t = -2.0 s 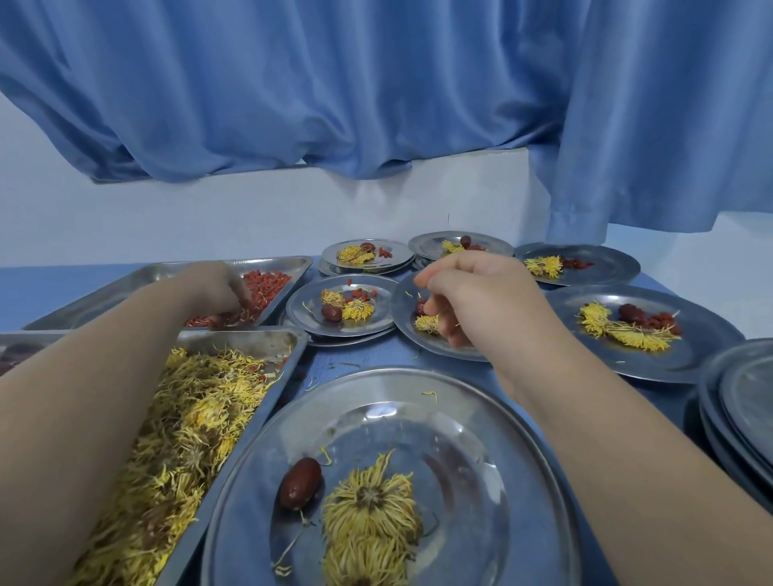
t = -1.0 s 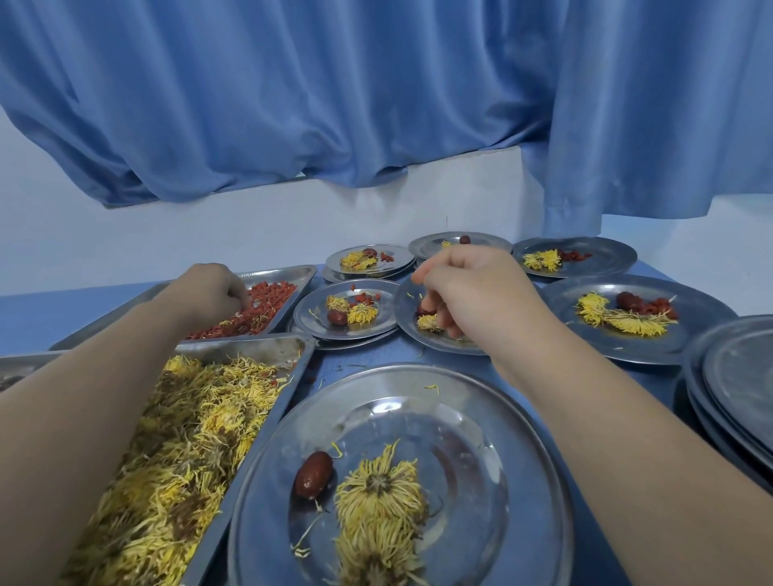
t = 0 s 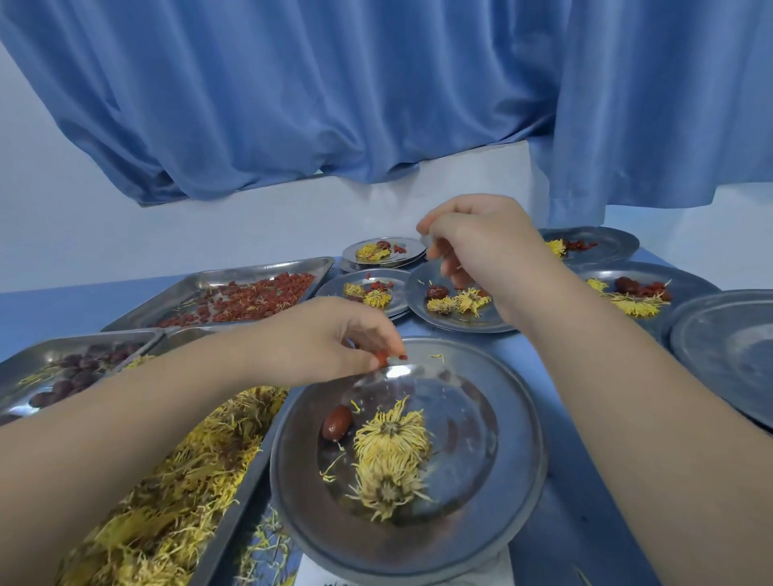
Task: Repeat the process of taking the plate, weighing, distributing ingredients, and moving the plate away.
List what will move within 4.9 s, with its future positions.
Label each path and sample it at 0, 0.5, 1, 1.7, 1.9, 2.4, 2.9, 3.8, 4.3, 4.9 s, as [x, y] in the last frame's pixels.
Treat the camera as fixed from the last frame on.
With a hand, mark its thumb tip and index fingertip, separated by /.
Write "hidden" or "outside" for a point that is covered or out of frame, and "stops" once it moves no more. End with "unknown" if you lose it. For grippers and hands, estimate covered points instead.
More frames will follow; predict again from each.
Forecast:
round steel plate: [408, 457] [408, 457] [408, 457] [408, 457] [408, 457] [408, 457] [407, 443] [503, 290] [547, 289] [595, 289]
pinch of red goji berries: [383, 358] [386, 391] [386, 391] [386, 391] [386, 391] [386, 391] [386, 391] [500, 274] [550, 279] [606, 285]
left hand: [380, 358]/[404, 354] [379, 361]/[397, 348] [390, 354]/[403, 332] [373, 349]/[403, 332] [389, 369]/[409, 339] [341, 337]/[364, 324] [254, 359]/[270, 349] [257, 369]/[303, 352] [230, 358]/[295, 336] [231, 357]/[298, 339]
right hand: [432, 227]/[416, 233] [408, 207]/[390, 225] [530, 450]/[517, 475] [542, 442]/[523, 448] [540, 445]/[521, 451] [538, 438]/[545, 444] [495, 486]/[495, 508] [532, 330]/[523, 322] unknown

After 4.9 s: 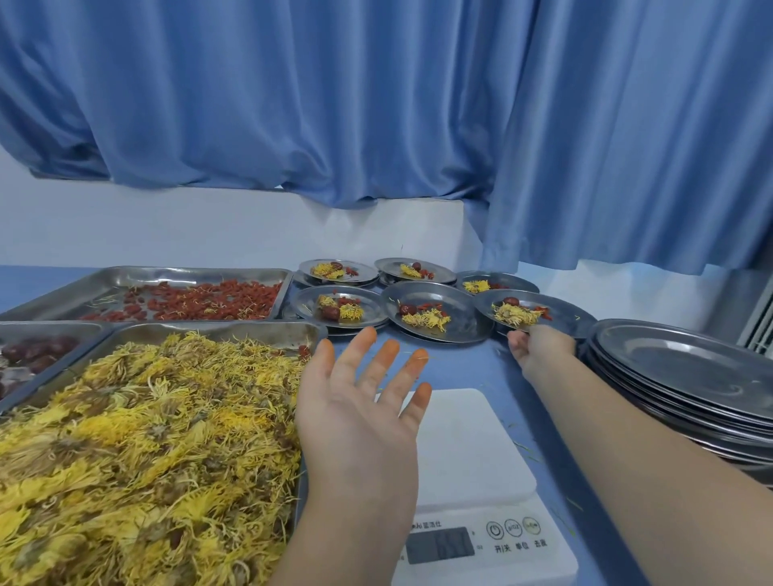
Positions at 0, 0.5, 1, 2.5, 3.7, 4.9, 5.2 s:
round steel plate: [688, 367] [688, 367] [688, 367] [556, 333] [467, 424] stops
left hand: [326, 333]/[381, 322] [342, 338]/[397, 328] [382, 343]/[431, 339] [324, 351]/[368, 347] [311, 348]/[353, 346] [394, 362]/[413, 357] [444, 382]/[465, 380]
right hand: [524, 333]/[522, 324] [502, 335]/[500, 335] [628, 370]/[617, 362] [623, 374]/[625, 393] [573, 552]/[565, 545] [544, 527]/[532, 515] [573, 485]/[584, 498]

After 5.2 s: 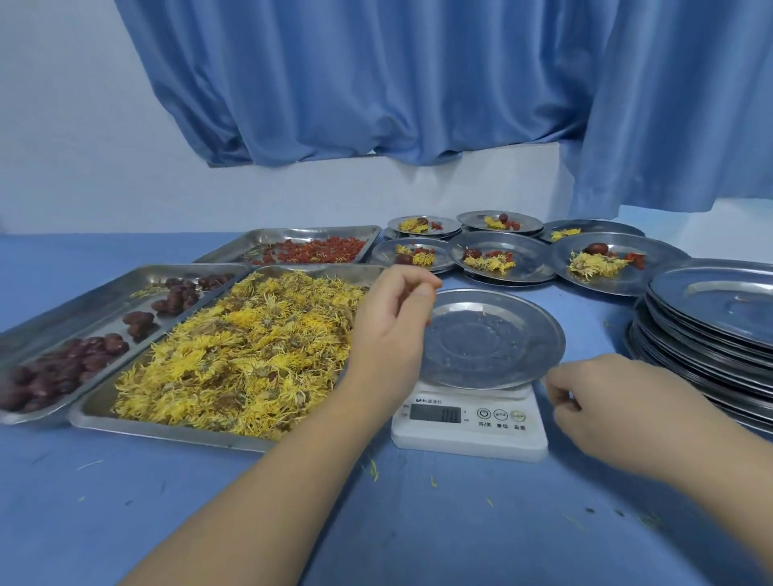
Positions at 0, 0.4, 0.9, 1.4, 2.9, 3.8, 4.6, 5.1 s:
bunch of dried yellow chrysanthemums: hidden hidden [249, 314] [247, 287] [260, 282] [464, 337] stops
left hand: [427, 288]/[445, 287] [361, 265]/[375, 267] [248, 318]/[265, 299] [263, 268]/[268, 270] [288, 261]/[273, 279] [472, 256]/[465, 286] [232, 239]/[241, 256] [128, 321]/[156, 311]
right hand: [563, 392]/[571, 404] [531, 382]/[540, 395] [516, 397]/[524, 417] [522, 395]/[528, 416] [519, 388]/[515, 410] [542, 372]/[525, 394] [346, 344]/[335, 358] [336, 361]/[325, 373]

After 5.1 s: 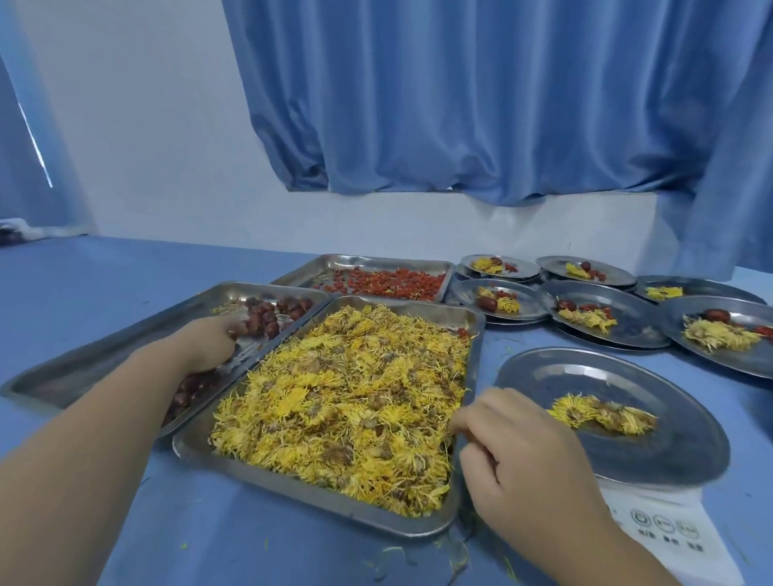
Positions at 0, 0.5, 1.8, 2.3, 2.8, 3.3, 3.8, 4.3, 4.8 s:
dried red date: hidden [235, 348] [575, 392] stops
pinch of red goji berries: hidden hidden hidden hidden hidden hidden [417, 291] [490, 282] [596, 370]
left hand: [223, 342]/[245, 334] [234, 357]/[244, 352] [497, 316]/[495, 311] [413, 279]/[412, 289] [420, 299]/[421, 309] [414, 298]/[414, 305] [413, 287]/[422, 292] [487, 281]/[496, 279] [590, 351]/[619, 360]
right hand: [479, 433]/[458, 442] [483, 425]/[464, 440] [674, 306]/[651, 301] [596, 291]/[578, 294] [610, 301]/[597, 308] [621, 300]/[603, 304] [631, 301]/[612, 307] [654, 277]/[635, 281] [684, 255]/[664, 263]

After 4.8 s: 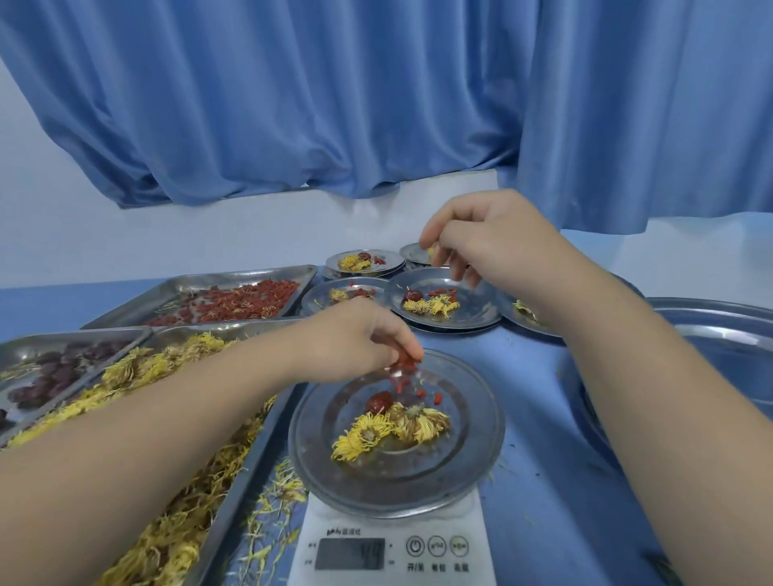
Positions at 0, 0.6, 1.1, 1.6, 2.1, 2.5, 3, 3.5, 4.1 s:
round steel plate: [397, 431] [397, 431] [397, 431] [397, 431] [397, 431] [400, 421] [420, 310] [436, 273] [429, 288]
bunch of dried yellow chrysanthemums: [389, 430] [389, 430] [389, 430] [389, 430] [389, 430] [392, 429] [411, 317] [425, 276] [422, 293]
dried red date: [379, 402] [379, 402] [379, 402] [379, 402] [379, 402] [380, 401] [410, 301] [431, 267] [428, 283]
pinch of red goji berries: [406, 370] [409, 383] [409, 383] [409, 383] [409, 383] [405, 383] [438, 293] [455, 268] [451, 286]
left hand: [395, 351]/[423, 355] [406, 345]/[423, 351] [383, 357]/[405, 338] [374, 317]/[386, 309] [272, 347]/[281, 338] [227, 350]/[248, 340] [244, 353]/[285, 333] [221, 356]/[271, 331] [229, 353]/[275, 331]
right hand: [447, 237]/[423, 250] [526, 392]/[503, 415] [523, 411]/[502, 430] [525, 411]/[501, 429] [487, 404]/[503, 455] [476, 429]/[482, 457] [480, 327]/[472, 342] [459, 290]/[460, 283] [450, 314]/[457, 305]

